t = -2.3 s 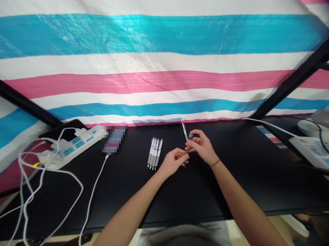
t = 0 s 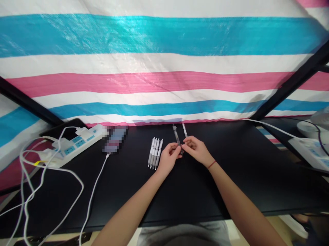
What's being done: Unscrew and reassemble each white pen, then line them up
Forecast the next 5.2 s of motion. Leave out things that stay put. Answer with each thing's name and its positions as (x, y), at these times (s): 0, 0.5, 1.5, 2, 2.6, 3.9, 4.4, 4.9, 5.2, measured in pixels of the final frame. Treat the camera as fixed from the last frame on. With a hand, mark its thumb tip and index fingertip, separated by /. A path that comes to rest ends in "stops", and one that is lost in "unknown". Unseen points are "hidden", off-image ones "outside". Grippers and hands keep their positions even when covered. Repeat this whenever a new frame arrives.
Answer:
dark gray pen: (177, 138) (188, 128) (189, 132) stops
white pen with gray grip: (159, 153) (159, 153) (159, 153) (161, 152) (178, 145) (179, 147) (181, 141) stops
left hand: (182, 147)/(179, 146) (180, 145)/(178, 144) (162, 141)/(163, 142) (164, 150)/(161, 150) (174, 149)/(176, 147) (174, 150)/(172, 153) (174, 146)/(173, 140) (170, 142)/(170, 138) (169, 142)/(170, 138)
right hand: (183, 146)/(184, 142) (189, 140)/(188, 141) (194, 138)/(194, 142) (195, 138)/(193, 142) (188, 140)/(187, 143) (188, 141)/(188, 145) (193, 136)/(192, 138) (195, 135)/(192, 136) (193, 137)/(193, 136)

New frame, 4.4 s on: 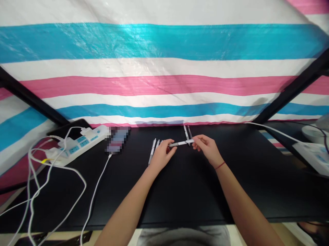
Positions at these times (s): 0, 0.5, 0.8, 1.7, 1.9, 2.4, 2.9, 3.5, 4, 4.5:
white pen with gray grip: (182, 143) (182, 141) (182, 141) (182, 140) (182, 140) (182, 141) (182, 141) (182, 141) (183, 139) (189, 136)
left hand: (175, 148)/(174, 142) (171, 144)/(172, 140) (171, 144)/(172, 140) (170, 143)/(170, 140) (170, 143)/(170, 140) (171, 143)/(171, 140) (170, 143)/(170, 140) (170, 143)/(171, 140) (168, 142)/(169, 139) (160, 138)/(161, 136)
right hand: (194, 139)/(193, 141) (196, 137)/(193, 138) (194, 140)/(194, 138) (194, 139)/(194, 138) (195, 138)/(194, 142) (194, 140)/(195, 138) (195, 138)/(194, 140) (195, 138)/(195, 146) (198, 138)/(198, 138) (202, 136)/(204, 136)

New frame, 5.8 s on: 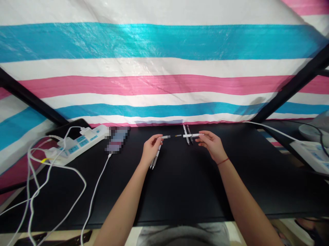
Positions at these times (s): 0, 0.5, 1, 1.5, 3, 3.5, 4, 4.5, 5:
white pen with gray grip: (185, 136) (181, 139) (180, 139) (180, 139) (181, 140) (181, 139) (185, 140) (188, 146) (188, 150)
left hand: (161, 138)/(163, 136) (166, 141)/(168, 138) (166, 141)/(169, 139) (166, 141)/(168, 138) (166, 141)/(169, 138) (167, 141)/(169, 138) (174, 145)/(176, 142) (187, 155)/(189, 151) (191, 158)/(191, 159)
right hand: (200, 135)/(199, 133) (196, 137)/(195, 135) (193, 140)/(192, 138) (195, 138)/(193, 138) (195, 138)/(194, 141) (191, 142)/(191, 139) (197, 135)/(197, 133) (191, 140)/(197, 131) (188, 144)/(190, 134)

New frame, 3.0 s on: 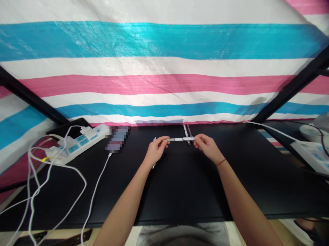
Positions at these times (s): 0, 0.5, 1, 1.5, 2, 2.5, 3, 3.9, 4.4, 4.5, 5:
white pen with gray grip: (181, 139) (181, 139) (185, 140) (189, 145) (188, 150) (189, 151) stops
left hand: (167, 141)/(169, 138) (167, 140)/(169, 138) (175, 145)/(176, 142) (188, 154)/(189, 150) (192, 158)/(191, 159) stops
right hand: (195, 138)/(194, 141) (192, 142)/(192, 139) (198, 134)/(197, 133) (191, 139)/(197, 131) (188, 143)/(191, 133) stops

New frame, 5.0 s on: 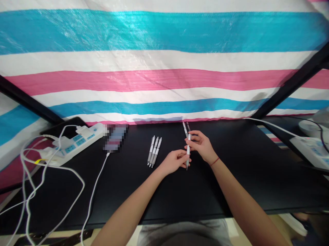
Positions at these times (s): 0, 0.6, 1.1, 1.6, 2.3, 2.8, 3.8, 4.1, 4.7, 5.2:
white pen with gray grip: (189, 150) (188, 149) (188, 149) (172, 136) (192, 131) stops
white pen with gray grip: (157, 152) (157, 152) (157, 152) (157, 152) (157, 152) (157, 152) (174, 147) (182, 144) (183, 140) (182, 139)
left hand: (192, 156)/(191, 157) (191, 156)/(191, 157) (191, 155)/(191, 156) (177, 142)/(177, 139) (175, 145)/(178, 143) (175, 145)/(178, 144) (174, 148)/(174, 148) (178, 150)/(179, 149) (175, 145)/(174, 139) (171, 142)/(172, 137)
right hand: (187, 142)/(188, 133) (188, 141)/(189, 131) (188, 141)/(188, 132) (178, 151)/(176, 149) (194, 139)/(196, 143) (195, 140)/(194, 139) (185, 143)/(185, 135) (190, 137)/(190, 141) (195, 135)/(194, 136) (192, 138)/(192, 136)

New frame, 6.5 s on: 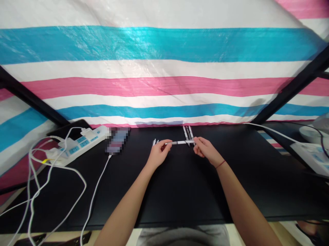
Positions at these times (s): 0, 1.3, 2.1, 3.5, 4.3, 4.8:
white pen with gray grip: (182, 142) (193, 136) (187, 138) (181, 139) stops
left hand: (171, 144)/(172, 142) (164, 140)/(165, 137) (166, 143)/(167, 139) (167, 142)/(168, 139) (167, 142)/(169, 139) (169, 144)/(171, 141)
right hand: (194, 139)/(193, 143) (205, 135)/(206, 132) (202, 137)/(202, 134) (196, 138)/(195, 138) (196, 138)/(195, 138) (197, 138)/(196, 142)

